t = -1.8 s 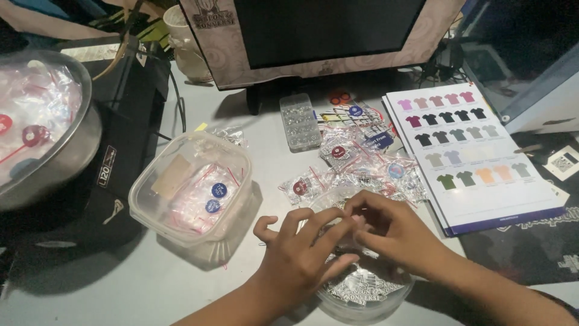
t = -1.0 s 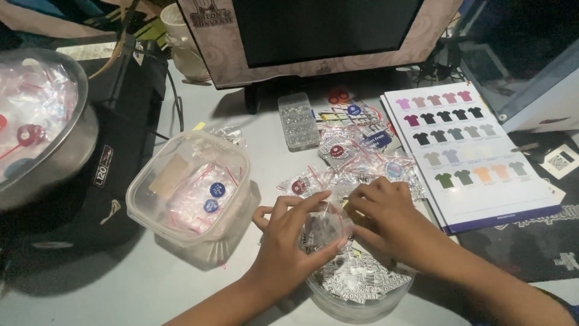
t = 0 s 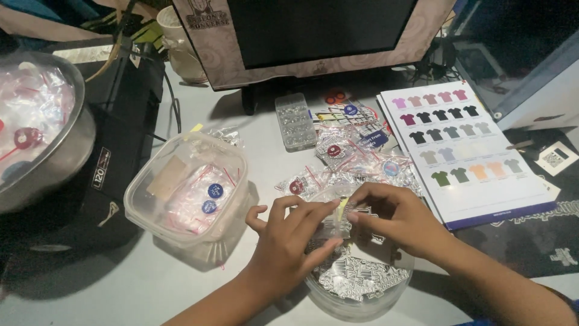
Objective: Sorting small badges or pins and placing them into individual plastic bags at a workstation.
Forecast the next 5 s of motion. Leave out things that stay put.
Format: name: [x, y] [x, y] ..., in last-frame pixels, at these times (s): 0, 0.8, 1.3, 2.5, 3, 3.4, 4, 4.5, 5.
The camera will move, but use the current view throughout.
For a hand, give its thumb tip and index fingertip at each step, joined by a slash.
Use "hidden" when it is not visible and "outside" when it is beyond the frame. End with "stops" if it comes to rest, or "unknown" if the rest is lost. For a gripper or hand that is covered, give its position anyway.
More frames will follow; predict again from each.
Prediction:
clear zip bag with purple badge: [331, 228] [338, 228] [340, 229] [344, 232] [336, 233] [337, 221] [344, 232] [346, 233] [335, 224]
left hand: [337, 240]/[334, 202] [343, 236]/[337, 211] [339, 232]/[337, 215] [345, 236]/[346, 218] [352, 250]/[333, 205] [323, 222]/[321, 212] [338, 237]/[337, 221] [339, 241]/[340, 228] [334, 234]/[333, 216]
right hand: [349, 217]/[350, 212] [348, 229]/[344, 210] [346, 232]/[341, 214] [348, 228]/[349, 226] [340, 227]/[353, 227] [345, 217]/[336, 211] [343, 225]/[359, 229] [342, 229]/[354, 234] [346, 217]/[346, 227]

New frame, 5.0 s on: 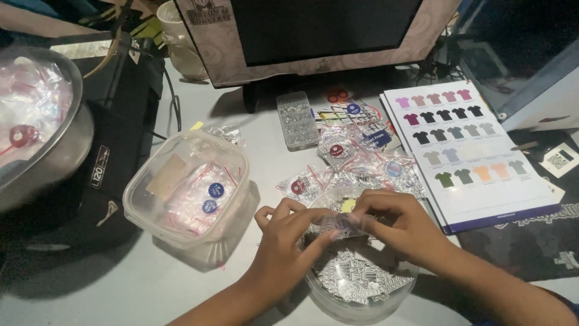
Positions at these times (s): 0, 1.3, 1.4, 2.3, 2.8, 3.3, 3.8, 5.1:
clear zip bag with purple badge: [339, 225] [343, 230] [344, 230] [335, 230] [340, 234] [342, 229] [340, 231] [390, 146]
left hand: [338, 236]/[337, 218] [334, 234]/[342, 225] [337, 236]/[341, 225] [321, 223]/[319, 221] [329, 231]/[327, 223] [327, 228]/[323, 216] [327, 225]/[323, 217] [302, 201]/[308, 194]
right hand: [350, 218]/[350, 228] [352, 222]/[349, 216] [353, 223]/[349, 220] [350, 226]/[347, 222] [352, 227]/[352, 227] [357, 229]/[358, 227] [354, 234]/[347, 226] [404, 149]/[403, 132]

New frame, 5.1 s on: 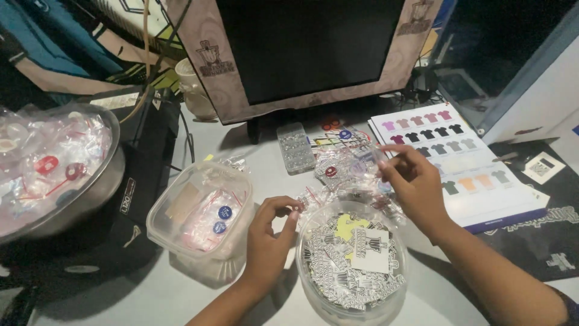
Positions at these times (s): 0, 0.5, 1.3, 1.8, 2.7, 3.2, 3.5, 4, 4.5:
clear zip bag with purple badge: [367, 163] [358, 171] [352, 175] stops
clear zip bag with blue badge: [224, 213] [224, 213] [214, 215] [235, 183] [329, 189] [323, 199] [321, 205] [324, 208] [320, 206]
left hand: [294, 213]/[300, 207] [294, 224]/[294, 210] [205, 223]/[206, 213] [229, 197]/[225, 188] [343, 206]/[329, 175] [339, 208]/[325, 183] [339, 215]/[323, 191] [337, 216]/[327, 194] [334, 218]/[327, 195]
right hand: [380, 165]/[378, 151] [373, 167]/[371, 166] [378, 168]/[374, 165] [378, 166]/[373, 163] [339, 196]/[346, 198] [337, 209]/[341, 209] [343, 215]/[338, 207] [342, 214]/[331, 208] [332, 251]/[335, 233]

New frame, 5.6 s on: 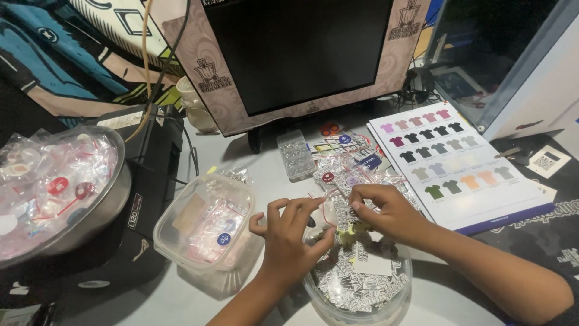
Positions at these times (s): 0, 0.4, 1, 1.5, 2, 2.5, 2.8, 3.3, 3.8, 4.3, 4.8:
clear zip bag with blue badge: [319, 216] [322, 218] [329, 225] [327, 222] [326, 222] [324, 222] [327, 226] [330, 232] [333, 235] [334, 239] [339, 238]
black-and-white logo sticker: hidden hidden hidden hidden [348, 196] [341, 204] [345, 212] [345, 215] hidden hidden hidden
left hand: [331, 229]/[324, 203] [335, 230]/[325, 204] [338, 234]/[333, 208] [338, 231]/[328, 205] [338, 231]/[329, 206] [336, 230]/[325, 205] [342, 235]/[331, 208] [348, 238]/[335, 211] [349, 242]/[337, 214] [349, 240]/[335, 219] [352, 240]/[345, 218]
right hand: [352, 203]/[361, 217] [347, 211]/[349, 217] [343, 216]/[340, 213] [363, 238]/[341, 220] [355, 193]/[354, 190] [346, 209]/[344, 207] [342, 215]/[352, 216] [340, 224]/[335, 208] [338, 226]/[345, 228] [335, 231]/[340, 231] [346, 231]/[355, 227]

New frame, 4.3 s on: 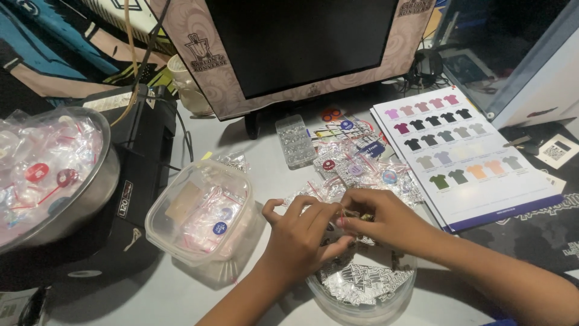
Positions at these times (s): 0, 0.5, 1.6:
right hand: [336, 223]/[341, 223] [348, 222]/[358, 219] [340, 216]/[341, 220]

